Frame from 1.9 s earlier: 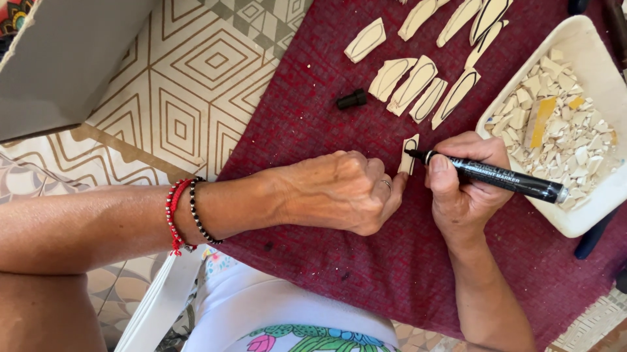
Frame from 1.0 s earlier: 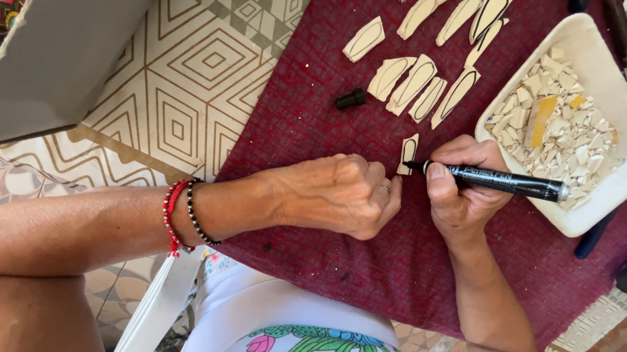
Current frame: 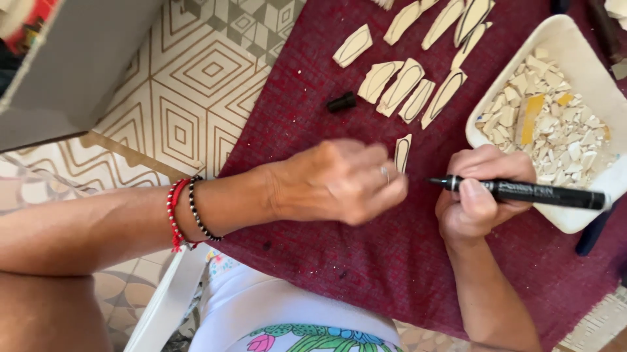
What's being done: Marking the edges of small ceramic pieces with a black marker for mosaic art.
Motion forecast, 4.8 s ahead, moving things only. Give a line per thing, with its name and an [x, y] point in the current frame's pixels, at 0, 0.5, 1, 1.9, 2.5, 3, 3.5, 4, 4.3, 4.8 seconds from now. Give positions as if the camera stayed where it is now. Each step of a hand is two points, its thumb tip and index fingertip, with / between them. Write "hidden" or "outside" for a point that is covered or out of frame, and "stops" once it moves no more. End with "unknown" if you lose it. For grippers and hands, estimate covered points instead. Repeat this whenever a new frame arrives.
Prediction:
black permanent marker: [517, 192] [536, 197] [519, 207] [474, 211] [470, 206] [471, 205] [474, 206] [566, 200] [516, 188] [488, 179]
narrow rectangular cream ceramic shard: [403, 154] [416, 154] hidden hidden hidden hidden hidden outside stops
pointed cream ceramic shard: hidden hidden hidden hidden outside outside outside [450, 175] [421, 176] [407, 166]
left hand: [394, 178]/[389, 180] [407, 172]/[453, 120] [540, 16]/outside outside outside outside outside [443, 213]/[448, 203] [401, 226]/[414, 211] [383, 182]/[398, 167]
right hand: [468, 181]/[475, 178] [520, 178]/[527, 158] [497, 188]/[493, 165] [454, 196]/[461, 191] [453, 194]/[463, 187] [455, 195]/[463, 187] [449, 191]/[453, 187] [554, 176]/[558, 162] [483, 164]/[492, 151] [457, 160]/[452, 148]

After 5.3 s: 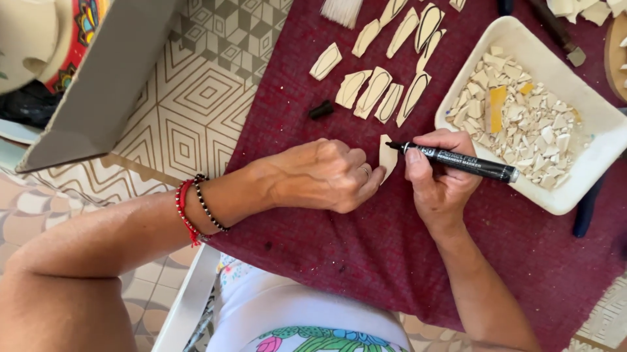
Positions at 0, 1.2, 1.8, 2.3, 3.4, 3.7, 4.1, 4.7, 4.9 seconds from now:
black permanent marker: [453, 160] [446, 159] [450, 165] [451, 171] [454, 172] [454, 173] [451, 177] [446, 161] [446, 161]
left hand: [370, 177]/[368, 173] [367, 173]/[361, 172] [366, 172]/[363, 171] [363, 170]/[360, 170] [362, 173]/[352, 176] [361, 173]/[350, 178] [361, 173]/[348, 177] [363, 168]/[360, 174] [363, 168]/[359, 176]
right hand: [417, 145]/[424, 141] [407, 141]/[417, 138] [409, 143]/[420, 143] [410, 149]/[421, 150] [410, 158]/[421, 164] [409, 162]/[421, 169] [400, 167]/[413, 175] [409, 145]/[419, 145] [408, 145]/[417, 144]

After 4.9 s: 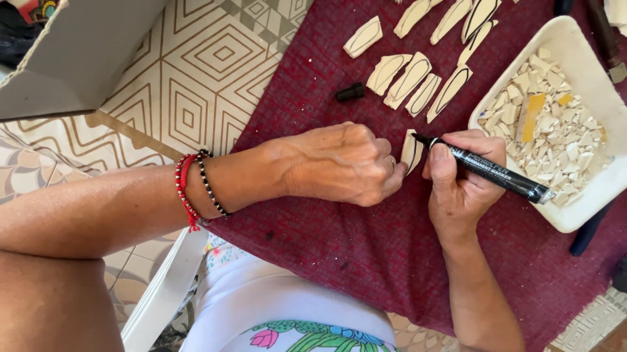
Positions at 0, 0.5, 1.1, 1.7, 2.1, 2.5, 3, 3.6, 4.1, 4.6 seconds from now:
black permanent marker: [482, 167] [479, 168] [477, 170] [476, 174] [476, 176] [490, 174] [476, 174] [476, 179] [474, 181] [535, 204]
pointed cream ceramic shard: [411, 151] [411, 150] [411, 151] [410, 152] [410, 152] [409, 153] [409, 151] [409, 152] [409, 152] [416, 166]
left hand: [388, 163]/[381, 171] [387, 165]/[381, 171] [386, 165]/[387, 168] [384, 168]/[372, 180] [384, 170]/[375, 178] [383, 171]/[375, 178] [384, 172]/[374, 180] [382, 171]/[370, 183] [380, 170]/[370, 182] [414, 190]/[427, 151]
right hand: [443, 144]/[451, 144] [438, 146]/[446, 144] [436, 154]/[442, 151] [432, 158]/[439, 156] [432, 159]/[439, 161] [444, 157]/[451, 158] [433, 159]/[439, 160] [429, 166]/[433, 168] [426, 170]/[429, 175] [487, 188]/[493, 186]

